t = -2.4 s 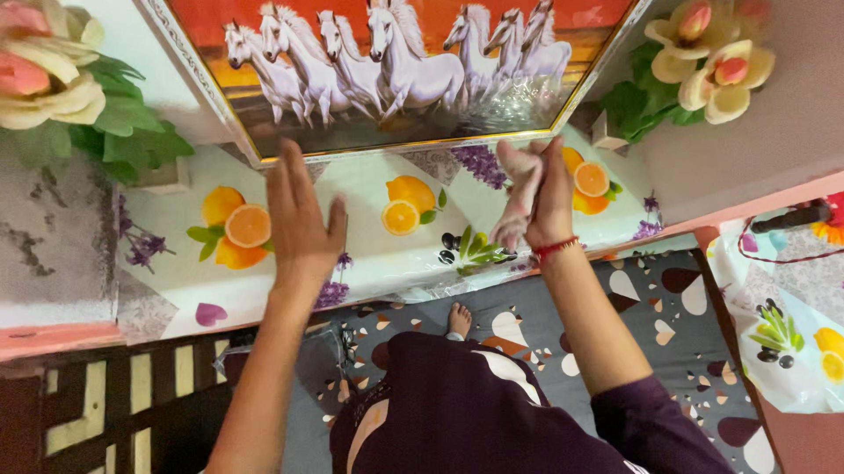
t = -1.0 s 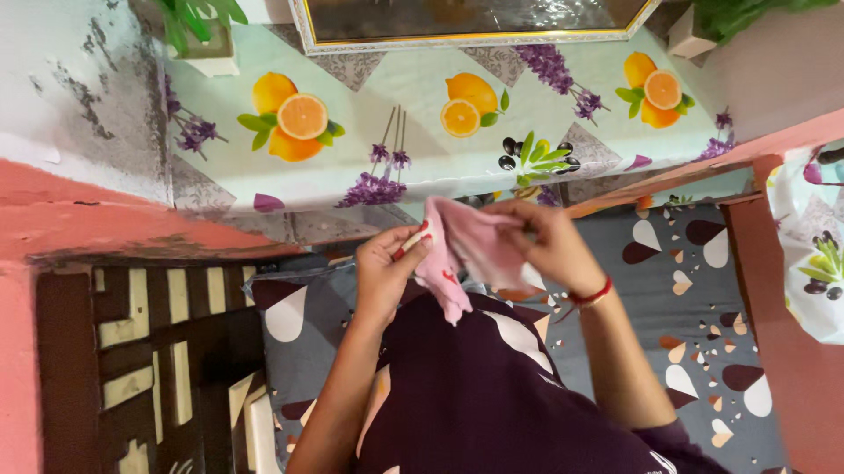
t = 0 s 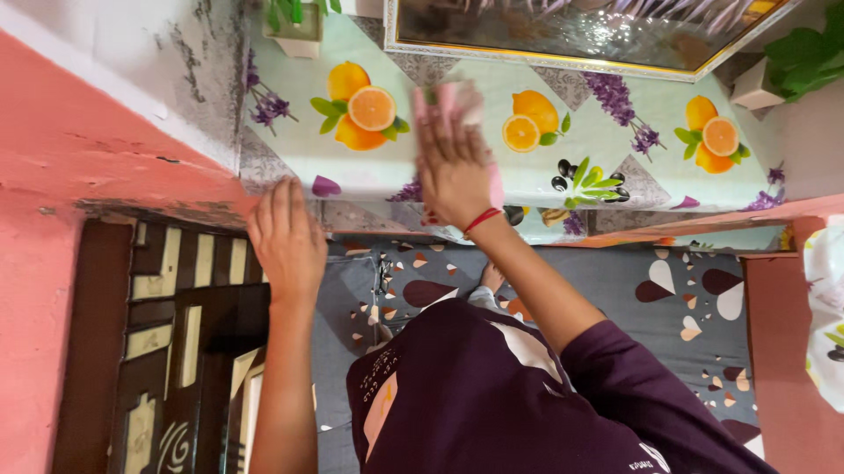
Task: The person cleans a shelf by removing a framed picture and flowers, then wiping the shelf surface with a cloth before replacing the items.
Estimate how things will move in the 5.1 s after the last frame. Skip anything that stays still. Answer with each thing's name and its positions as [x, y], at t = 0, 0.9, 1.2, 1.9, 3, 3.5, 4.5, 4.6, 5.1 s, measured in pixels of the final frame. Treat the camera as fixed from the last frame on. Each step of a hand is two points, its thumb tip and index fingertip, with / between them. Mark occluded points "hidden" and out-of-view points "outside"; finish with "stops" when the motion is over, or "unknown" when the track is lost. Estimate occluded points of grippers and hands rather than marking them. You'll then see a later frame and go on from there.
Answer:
pink cleaning cloth: [458, 138] [315, 139] [436, 132] [308, 132] [290, 155] [491, 145] [459, 159] [366, 158] [572, 168]
left hand: [311, 215]/[297, 180] [301, 227]/[288, 190] [297, 226]/[283, 185] [297, 235]/[291, 193] [299, 233]/[288, 196] [292, 234]/[285, 188] [291, 233]/[289, 187] [294, 234]/[289, 188] [292, 226]/[291, 182]
right hand: [420, 162]/[426, 112] [298, 170]/[282, 111] [413, 154]/[417, 100] [283, 164]/[269, 118] [276, 183]/[258, 134] [455, 173]/[467, 118] [435, 178]/[437, 137] [358, 190]/[349, 147] [556, 159]/[572, 115]

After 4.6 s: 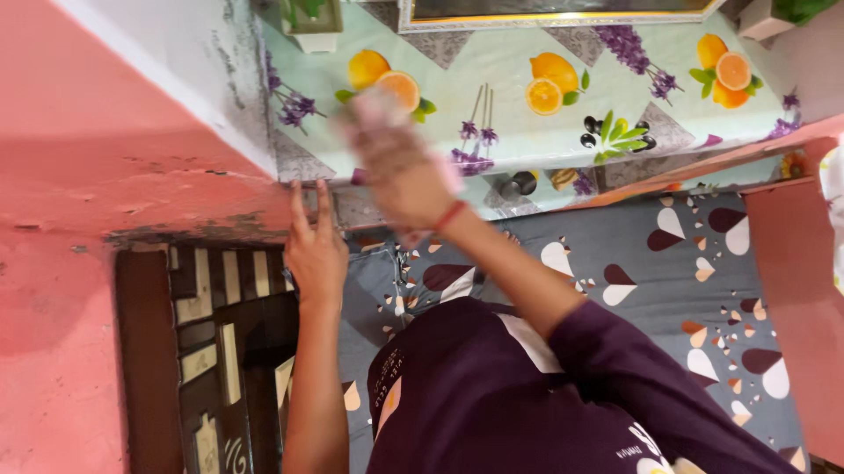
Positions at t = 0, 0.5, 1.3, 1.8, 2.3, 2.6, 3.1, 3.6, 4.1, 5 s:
pink cleaning cloth: [389, 142] [591, 123] [548, 93] [498, 111] [416, 123] [510, 129] [375, 135] [621, 120] [552, 114] [621, 95]
left hand: [328, 229]/[321, 182] [325, 221]/[321, 175] [323, 223]/[319, 178] [319, 223]/[317, 175] [321, 231]/[319, 182] [321, 226]/[319, 186] [321, 230]/[324, 184] [327, 220]/[324, 179] [494, 123]/[475, 71] [512, 127]/[498, 78]
right hand: [385, 175]/[370, 134] [574, 117]/[584, 70] [543, 88]/[540, 41] [486, 113]/[483, 62] [414, 175]/[397, 125] [492, 181]/[487, 119] [371, 184]/[351, 138] [591, 171]/[612, 114] [527, 169]/[539, 112] [609, 116]/[614, 67]

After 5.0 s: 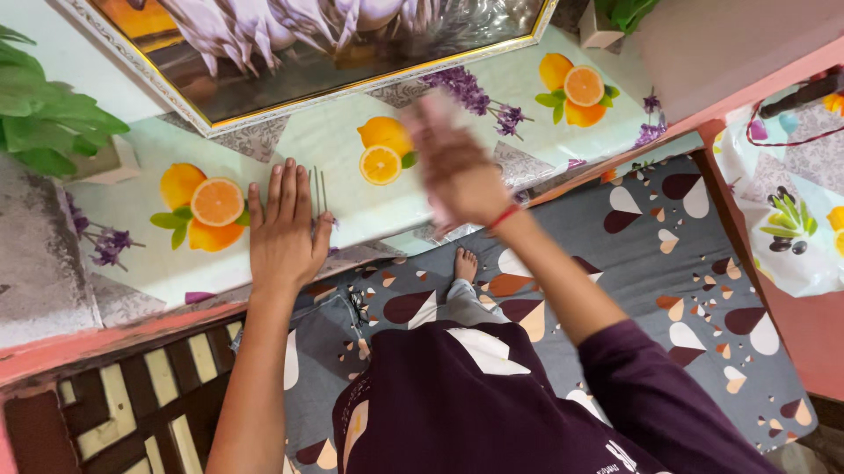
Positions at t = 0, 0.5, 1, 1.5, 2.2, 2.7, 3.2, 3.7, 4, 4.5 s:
pink cleaning cloth: [442, 151] [377, 175] [548, 119] [382, 176] [579, 115] [384, 196] [580, 141] [652, 165] [538, 256] [351, 398]
left hand: [328, 215]/[298, 170] [331, 215]/[300, 171] [326, 218]/[305, 175] [330, 215]/[308, 171] [362, 252]/[320, 180] [363, 251]/[323, 178] [360, 252]/[320, 180] [366, 260]/[331, 194] [431, 317]/[396, 244] [305, 386]/[314, 378]
right hand: [438, 172]/[423, 126] [362, 190]/[338, 143] [522, 106]/[532, 64] [363, 199]/[343, 146] [561, 111]/[579, 73] [398, 227]/[373, 206] [572, 181]/[576, 139] [639, 197]/[651, 161] [572, 265]/[558, 244] [381, 349]/[364, 320]

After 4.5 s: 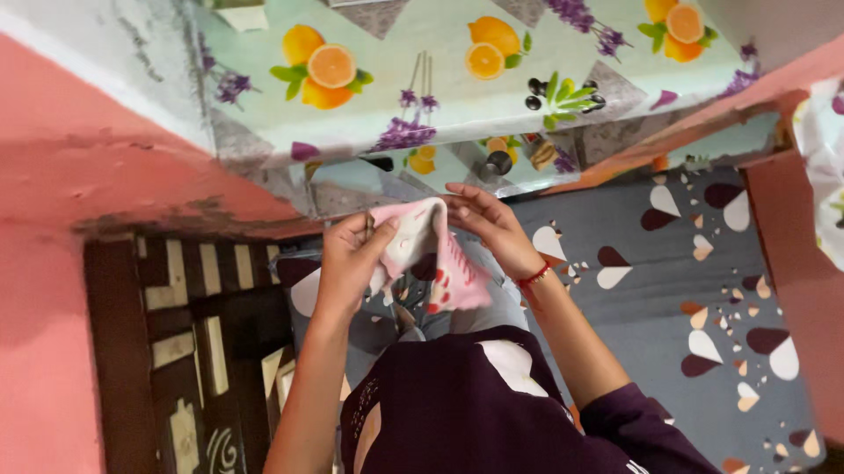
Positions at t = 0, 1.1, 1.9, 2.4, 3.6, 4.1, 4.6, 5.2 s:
pink cleaning cloth: [429, 253] [396, 427] outside outside hidden hidden hidden hidden
left hand: [395, 225]/[402, 224] [454, 455]/[419, 449] outside outside unknown
right hand: [463, 214]/[447, 193] [413, 433]/[372, 438] outside outside unknown

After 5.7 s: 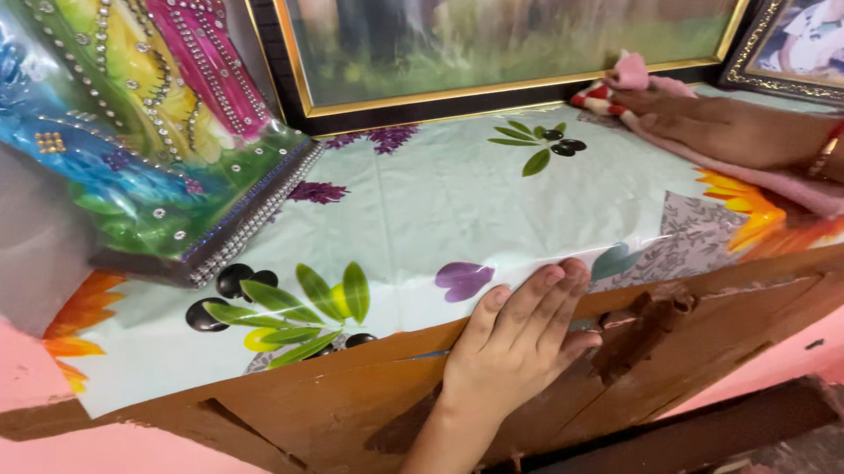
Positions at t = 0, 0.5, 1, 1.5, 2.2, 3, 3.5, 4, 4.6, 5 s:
pink cleaning cloth: [699, 138] [490, 227] [790, 169] [425, 240] [770, 108] [785, 166] [568, 204] [536, 154] [643, 199] [630, 210]
left hand: [595, 330]/[576, 262] [595, 327]/[561, 279] [593, 324]/[567, 258] [624, 349]/[600, 284] [557, 312]/[534, 252] [565, 317]/[541, 252] [590, 325]/[564, 263] [586, 331]/[562, 266] [579, 339]/[551, 273] [549, 375]/[522, 309]
right hand: [644, 135]/[606, 109] [469, 245]/[410, 196] [760, 177]/[728, 111] [380, 268]/[321, 223] [707, 107]/[672, 87] [746, 162]/[694, 122] [562, 227]/[493, 183] [495, 159]/[464, 127] [618, 202]/[564, 168] [599, 205]/[556, 172]

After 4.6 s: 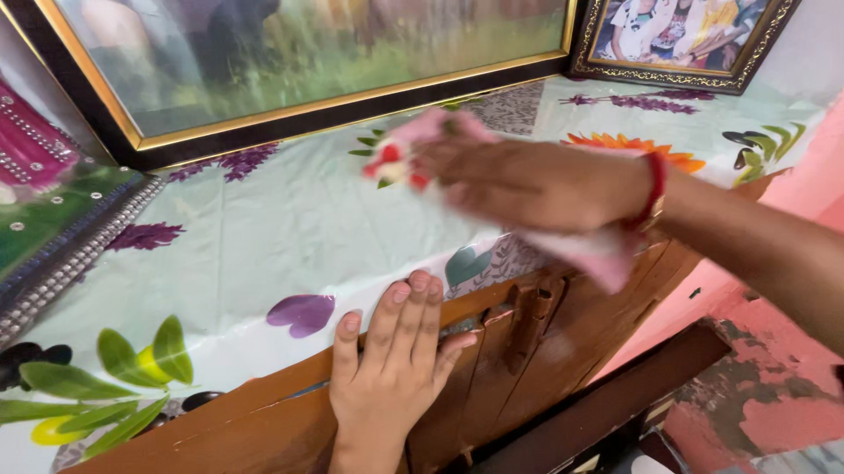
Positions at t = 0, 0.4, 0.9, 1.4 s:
pink cleaning cloth: [494, 191] [490, 201] [755, 180] [696, 221]
left hand: [469, 332]/[429, 276] [448, 374]/[407, 317] [452, 389]/[412, 326] [466, 382]/[425, 322]
right hand: [470, 198]/[423, 169] [460, 202]/[419, 173] [704, 158]/[668, 138] [713, 229]/[654, 198]

